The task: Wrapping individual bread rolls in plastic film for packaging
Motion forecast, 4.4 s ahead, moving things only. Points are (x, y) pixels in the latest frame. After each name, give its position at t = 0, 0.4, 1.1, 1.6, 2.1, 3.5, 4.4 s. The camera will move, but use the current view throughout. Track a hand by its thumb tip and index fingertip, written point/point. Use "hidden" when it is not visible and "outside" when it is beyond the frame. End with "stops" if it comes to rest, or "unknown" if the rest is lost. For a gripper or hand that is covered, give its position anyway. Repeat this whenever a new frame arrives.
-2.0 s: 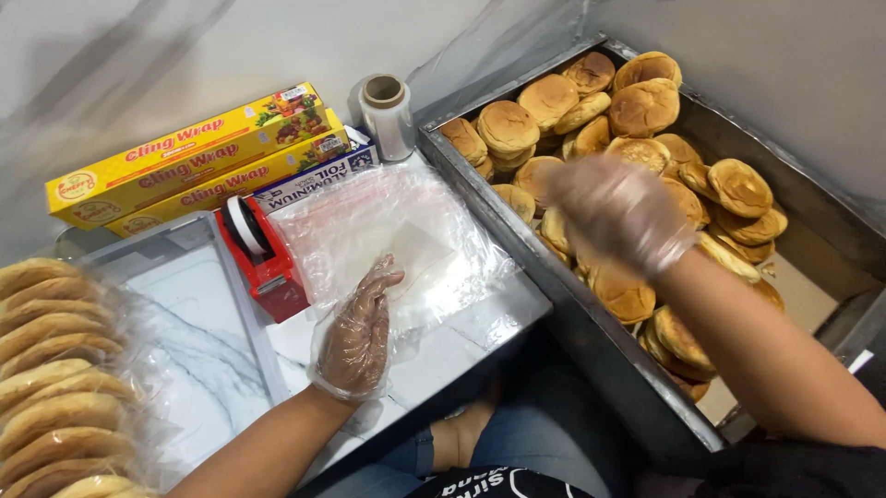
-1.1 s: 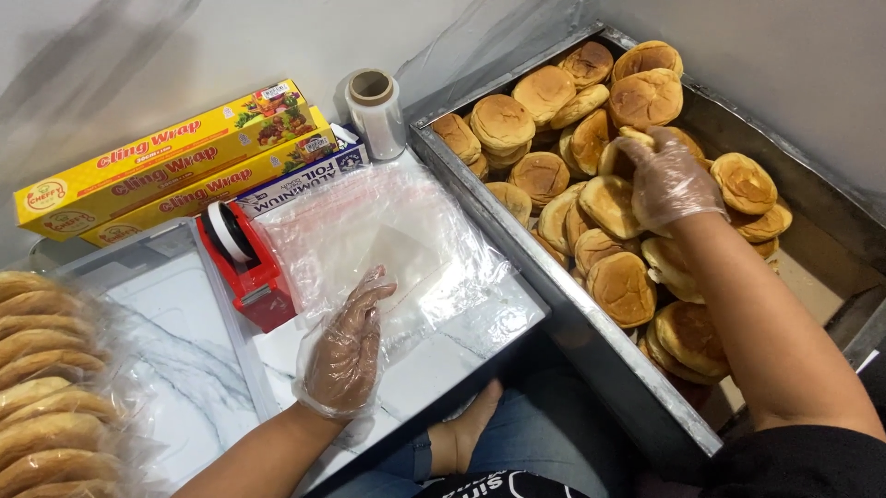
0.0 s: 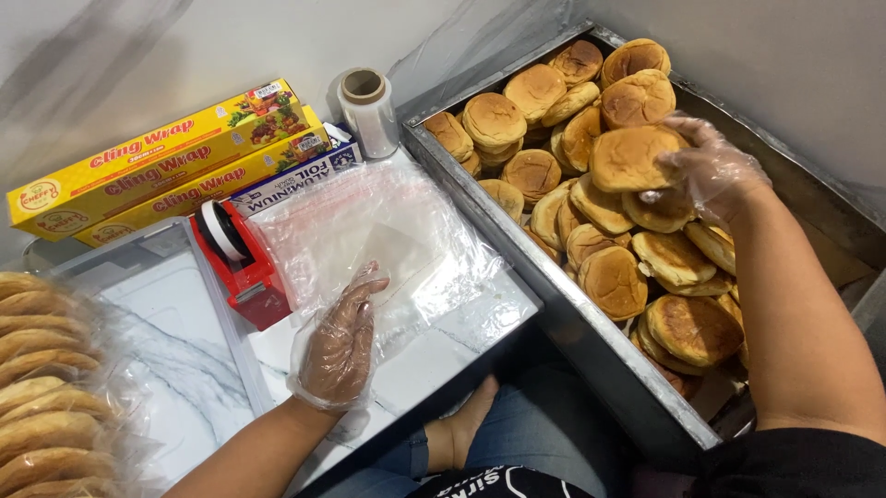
golden-brown oval bread roll: (638, 159) (628, 176) (621, 183) (629, 183) stops
pale round bread roll: (498, 199) (498, 199) (498, 199) (498, 199) (500, 192) (521, 180) (518, 231)
right hand: (664, 160)/(662, 127) (642, 182)/(646, 139) (639, 177)/(654, 144) (534, 195)/(529, 185) (511, 204)/(504, 188) (553, 214)/(580, 150) (556, 245)/(575, 198)

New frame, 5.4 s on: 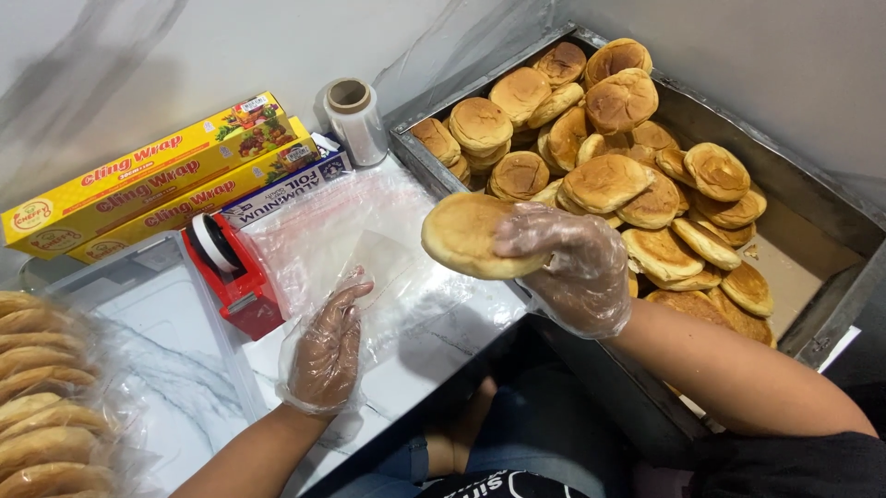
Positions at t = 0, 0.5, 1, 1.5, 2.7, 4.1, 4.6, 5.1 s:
pale round bread roll: (483, 235) (466, 289) (461, 274) (441, 315) (403, 306) (361, 293) (407, 305) (410, 347)
clear plastic bag: (375, 279) (375, 279) (378, 289) (398, 298) (390, 308) (370, 314) (411, 305) (412, 338)
left hand: (354, 313)/(370, 288) (350, 312)/(370, 286) (352, 311)/(367, 281) (379, 326)/(385, 286) (382, 315)/(292, 260) (359, 286)/(357, 274) (368, 301)/(359, 273) (378, 294)/(378, 294)
right hand: (504, 273)/(518, 247) (493, 372)/(479, 367) (478, 287)/(472, 241) (463, 299)/(457, 277) (440, 312)/(431, 278) (417, 359)/(411, 287) (458, 295)/(436, 279) (429, 306)/(414, 298)

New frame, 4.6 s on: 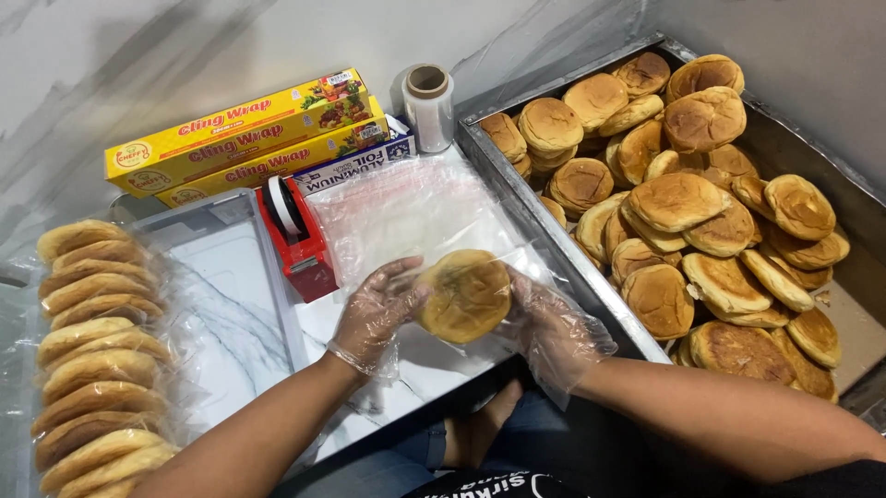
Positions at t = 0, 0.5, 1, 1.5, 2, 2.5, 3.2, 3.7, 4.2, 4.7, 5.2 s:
pale round bread roll: (464, 296) (464, 338) (457, 313) (462, 301) (458, 295) (456, 307) (458, 313) (441, 312) (468, 284) (451, 317) (440, 313)
clear plastic bag: (464, 297) (462, 330) (458, 309) (462, 297) (460, 297) (458, 304) (461, 308) (443, 309) (465, 290) (448, 321) (440, 318)
left hand: (429, 286)/(420, 258) (439, 281)/(436, 280) (422, 266)/(428, 277) (414, 269)/(417, 276) (440, 286)/(422, 288) (411, 278)/(399, 303) (427, 314)/(424, 287) (425, 316)/(424, 287) (411, 278)/(374, 239) (454, 328)/(455, 310) (443, 318)/(447, 302)
right hand: (515, 295)/(494, 275) (490, 300)/(472, 290) (501, 271)/(493, 276) (513, 263)/(512, 262) (502, 277)/(502, 275) (503, 280)/(517, 297) (513, 308)/(511, 275) (459, 359)/(440, 354) (484, 309)/(468, 290) (497, 333)/(497, 345) (491, 324)/(489, 315)

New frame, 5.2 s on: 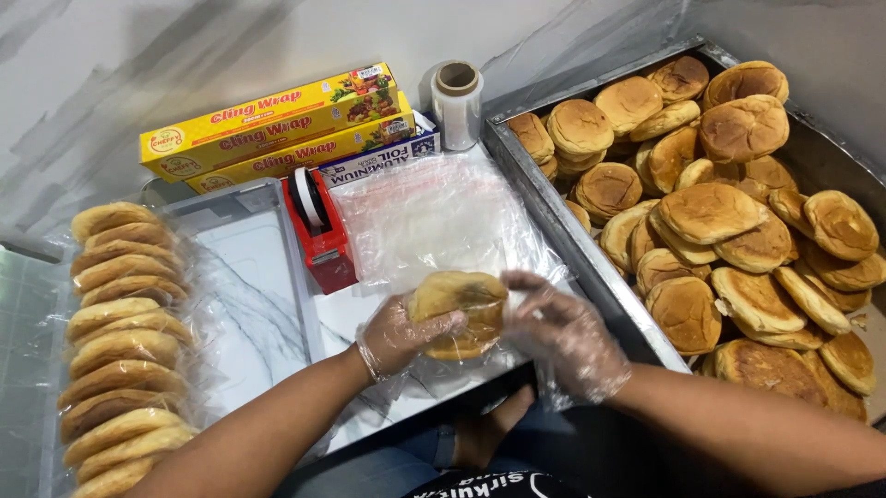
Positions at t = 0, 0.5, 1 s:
pale round bread roll: (460, 314) (465, 331) (452, 301)
left hand: (463, 320)/(467, 303) (477, 335)/(476, 323) (467, 299)/(460, 280)
right hand: (511, 329)/(510, 320) (522, 301)/(521, 239) (499, 339)/(484, 325)

